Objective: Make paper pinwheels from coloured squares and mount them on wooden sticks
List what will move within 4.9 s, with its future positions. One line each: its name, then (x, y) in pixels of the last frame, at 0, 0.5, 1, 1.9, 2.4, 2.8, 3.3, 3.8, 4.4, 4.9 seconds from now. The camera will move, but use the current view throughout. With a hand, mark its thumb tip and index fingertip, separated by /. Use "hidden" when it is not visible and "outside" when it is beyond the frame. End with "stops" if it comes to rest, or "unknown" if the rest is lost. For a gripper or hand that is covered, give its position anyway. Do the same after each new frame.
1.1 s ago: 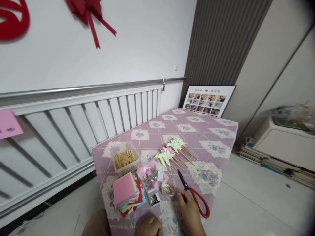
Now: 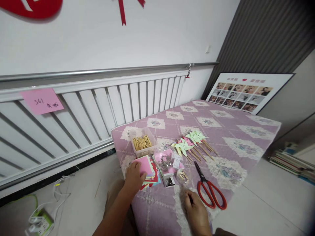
pink paper square: (143, 166) (143, 167) (143, 167) (143, 165) (137, 164) (148, 174) (166, 188) (170, 192) (176, 191) (172, 198)
left hand: (143, 172)/(141, 164) (149, 174)/(146, 165) (146, 171)/(148, 175) (140, 166)/(142, 169) (135, 165)/(136, 165) unknown
right hand: (186, 195)/(184, 193) (187, 194)/(184, 193) (190, 197)/(186, 197) (185, 195)/(183, 192) (185, 194)/(183, 193) (185, 194)/(183, 192) (187, 196)/(185, 191) (178, 202)/(178, 187) (183, 204)/(180, 196) (177, 211)/(175, 201)

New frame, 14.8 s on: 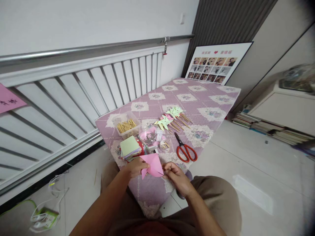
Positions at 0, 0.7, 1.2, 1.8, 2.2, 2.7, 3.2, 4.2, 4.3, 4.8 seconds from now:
pink paper square: (152, 166) (155, 169) (157, 170) (156, 169) (158, 168) (159, 168) (161, 164) (153, 160) (152, 160) (151, 163)
right hand: (165, 169)/(165, 169) (162, 174)/(160, 177) (160, 170)/(163, 176) (159, 170)/(162, 172) (159, 169)/(167, 152) (159, 167)/(167, 154) (162, 164)/(170, 156) (170, 163)/(169, 161) (168, 166)/(164, 163) (165, 171)/(157, 159)

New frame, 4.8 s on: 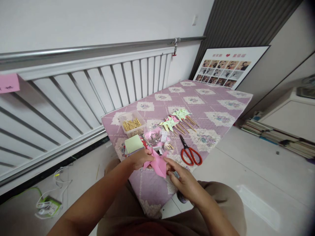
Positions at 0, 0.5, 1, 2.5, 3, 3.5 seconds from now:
pink paper square: (156, 163) (158, 165) (159, 165) (160, 165) stops
left hand: (153, 161)/(153, 160) (156, 164)/(154, 165) (157, 164)/(157, 166) unknown
right hand: (170, 172)/(162, 159) (165, 169)/(165, 173) (164, 165)/(167, 172) (165, 163)/(168, 167) (165, 163)/(170, 146) (165, 163)/(169, 146)

